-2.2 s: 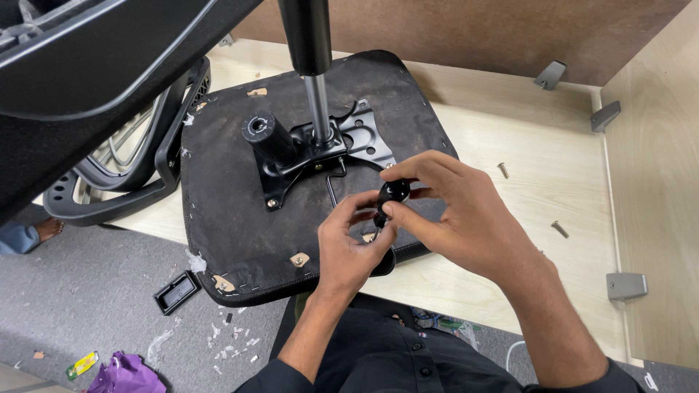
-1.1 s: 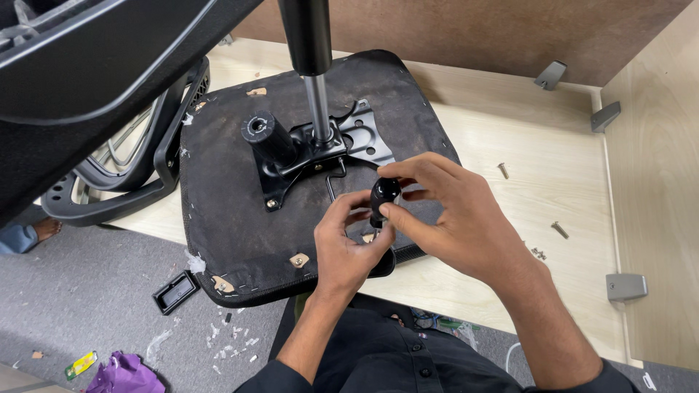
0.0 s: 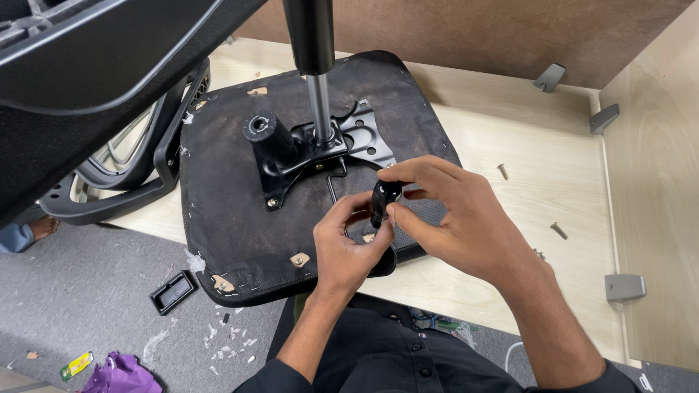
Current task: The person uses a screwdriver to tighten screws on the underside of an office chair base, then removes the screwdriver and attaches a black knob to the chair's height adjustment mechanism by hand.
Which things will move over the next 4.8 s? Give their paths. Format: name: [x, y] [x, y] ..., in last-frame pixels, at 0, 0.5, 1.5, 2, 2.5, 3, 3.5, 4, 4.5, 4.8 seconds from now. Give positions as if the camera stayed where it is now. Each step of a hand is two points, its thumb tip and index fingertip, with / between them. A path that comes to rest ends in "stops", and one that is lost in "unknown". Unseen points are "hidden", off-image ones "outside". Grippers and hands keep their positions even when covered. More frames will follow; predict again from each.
black-handled screwdriver: [379, 212] [383, 211] [383, 209] [385, 210] [382, 206] [383, 208] [391, 203] stops
left hand: [392, 217]/[382, 197] [393, 219]/[380, 197] [395, 220]/[383, 197] [395, 220]/[383, 199] [392, 218]/[383, 196] [398, 227]/[384, 202] [372, 241]/[368, 214] [362, 245]/[367, 234] [371, 234]/[376, 236] [378, 231]/[373, 233]
right hand: [390, 210]/[384, 180] [387, 211]/[388, 183] [392, 208]/[390, 181] [389, 210]/[389, 180] [392, 208]/[386, 175] [387, 210]/[387, 173] [395, 201]/[396, 163] [399, 204]/[400, 165] [395, 207]/[398, 168] [392, 206]/[391, 166]

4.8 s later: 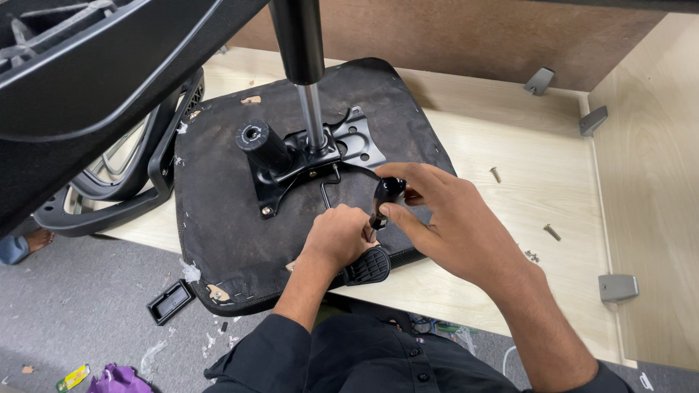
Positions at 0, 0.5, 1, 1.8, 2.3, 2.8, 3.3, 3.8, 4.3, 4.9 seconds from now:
left hand: [372, 234]/[366, 237] [374, 234]/[368, 234] [373, 234]/[365, 235] [382, 241]/[371, 231] [383, 243]/[376, 225] [383, 239]/[376, 229] [377, 238]/[376, 230] [381, 239]/[383, 228] [377, 239]/[376, 235] [378, 238]/[376, 235]
right hand: [382, 211]/[381, 171] [377, 206]/[381, 180] [377, 211]/[360, 177] [373, 216]/[379, 183] [366, 218]/[377, 186] [376, 218]/[374, 185] [376, 210]/[352, 178] [365, 217]/[376, 176] [367, 218]/[366, 190] [370, 215]/[353, 187]

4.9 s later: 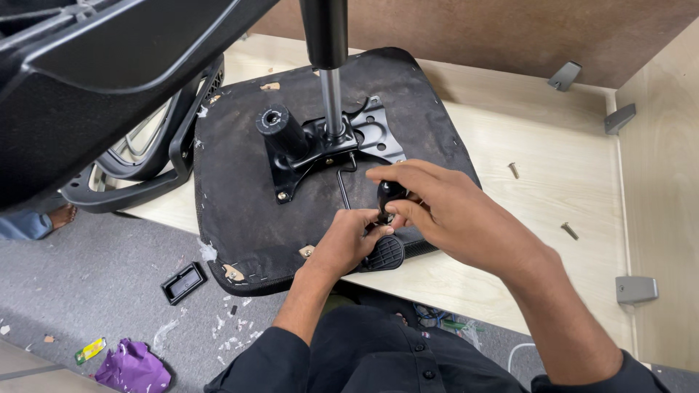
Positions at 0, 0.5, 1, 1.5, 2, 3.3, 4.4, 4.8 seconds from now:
black-handled screwdriver: [387, 205] [385, 199] [392, 194] [402, 148] [407, 236] [411, 222] [376, 160] [326, 201]
upside-down black office chair: [330, 153] [330, 153] [330, 153] [330, 153] [332, 158] [311, 162] [292, 153] [306, 170]
left hand: [391, 229]/[389, 225] [388, 229]/[388, 223] [393, 227]/[395, 217] [347, 220]/[343, 205] [258, 224]/[225, 204] [242, 238]/[237, 246] [282, 269]/[272, 297] [301, 212]/[294, 196]
right hand: [386, 203]/[370, 174] [370, 197]/[389, 167] [380, 198]/[393, 168] [386, 154]/[383, 141] [347, 220]/[357, 209] [367, 201]/[366, 187] [358, 152]/[373, 152] [321, 153]/[333, 167]

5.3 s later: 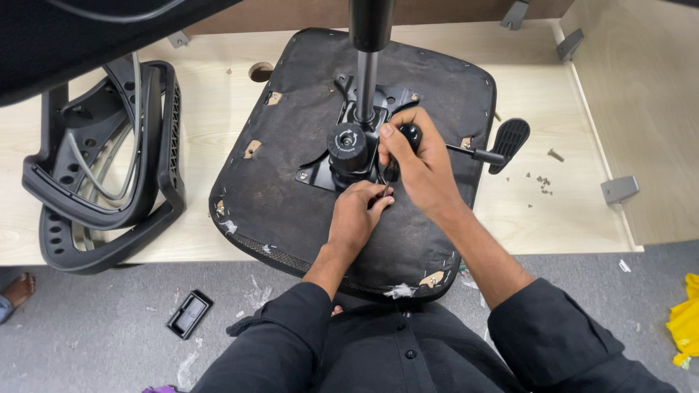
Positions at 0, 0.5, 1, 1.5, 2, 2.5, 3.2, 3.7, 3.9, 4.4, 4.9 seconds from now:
black-handled screwdriver: [398, 159] [387, 167] [401, 171] [402, 174] [401, 178] [396, 178] [398, 179] [394, 182] [397, 177] [396, 177] [391, 177]
right hand: [388, 129]/[390, 134] [391, 154]/[380, 143] [413, 148]/[397, 135] [402, 155]/[403, 141] [400, 160]/[406, 150] [398, 161]/[395, 151] [396, 159]/[397, 151] [391, 166]/[395, 151] [401, 157]/[387, 147] stops

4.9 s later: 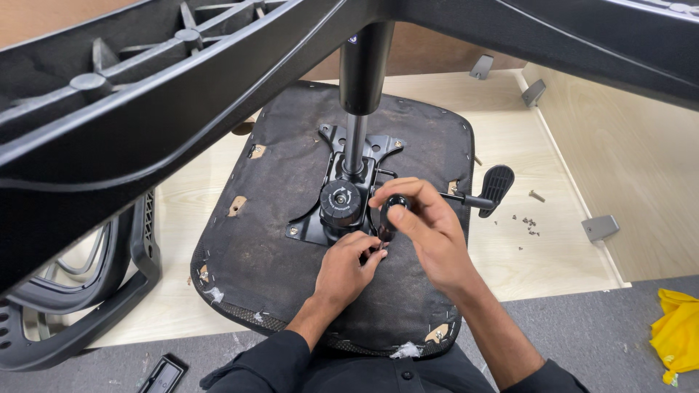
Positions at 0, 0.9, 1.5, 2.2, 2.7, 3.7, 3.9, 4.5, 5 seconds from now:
right hand: [398, 209]/[388, 198] [402, 206]/[382, 195] [408, 206]/[384, 192] [406, 205]/[381, 193] [386, 210]/[391, 198] [383, 214]/[399, 199] [405, 205]/[383, 194] [391, 208]/[382, 196] [389, 209]/[383, 195]

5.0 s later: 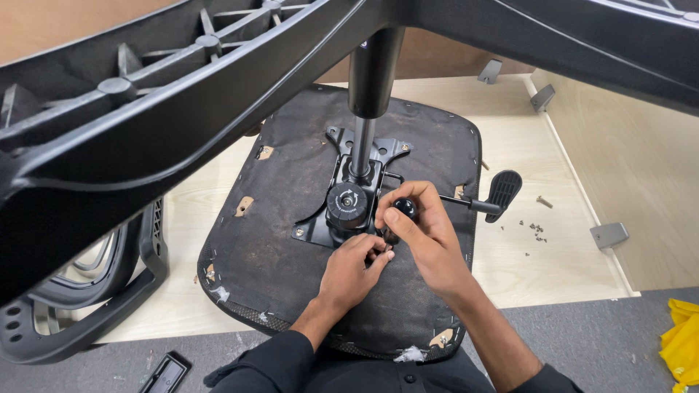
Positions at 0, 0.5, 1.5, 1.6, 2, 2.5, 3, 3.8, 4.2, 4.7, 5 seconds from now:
right hand: [395, 212]/[390, 198] [392, 211]/[392, 196] [405, 208]/[386, 200] [398, 210]/[392, 199] [408, 206]/[386, 197] [412, 208]/[388, 203] [401, 212]/[396, 199] [395, 214]/[383, 202] [410, 208]/[387, 193] [391, 212]/[391, 200] [407, 205]/[382, 197]

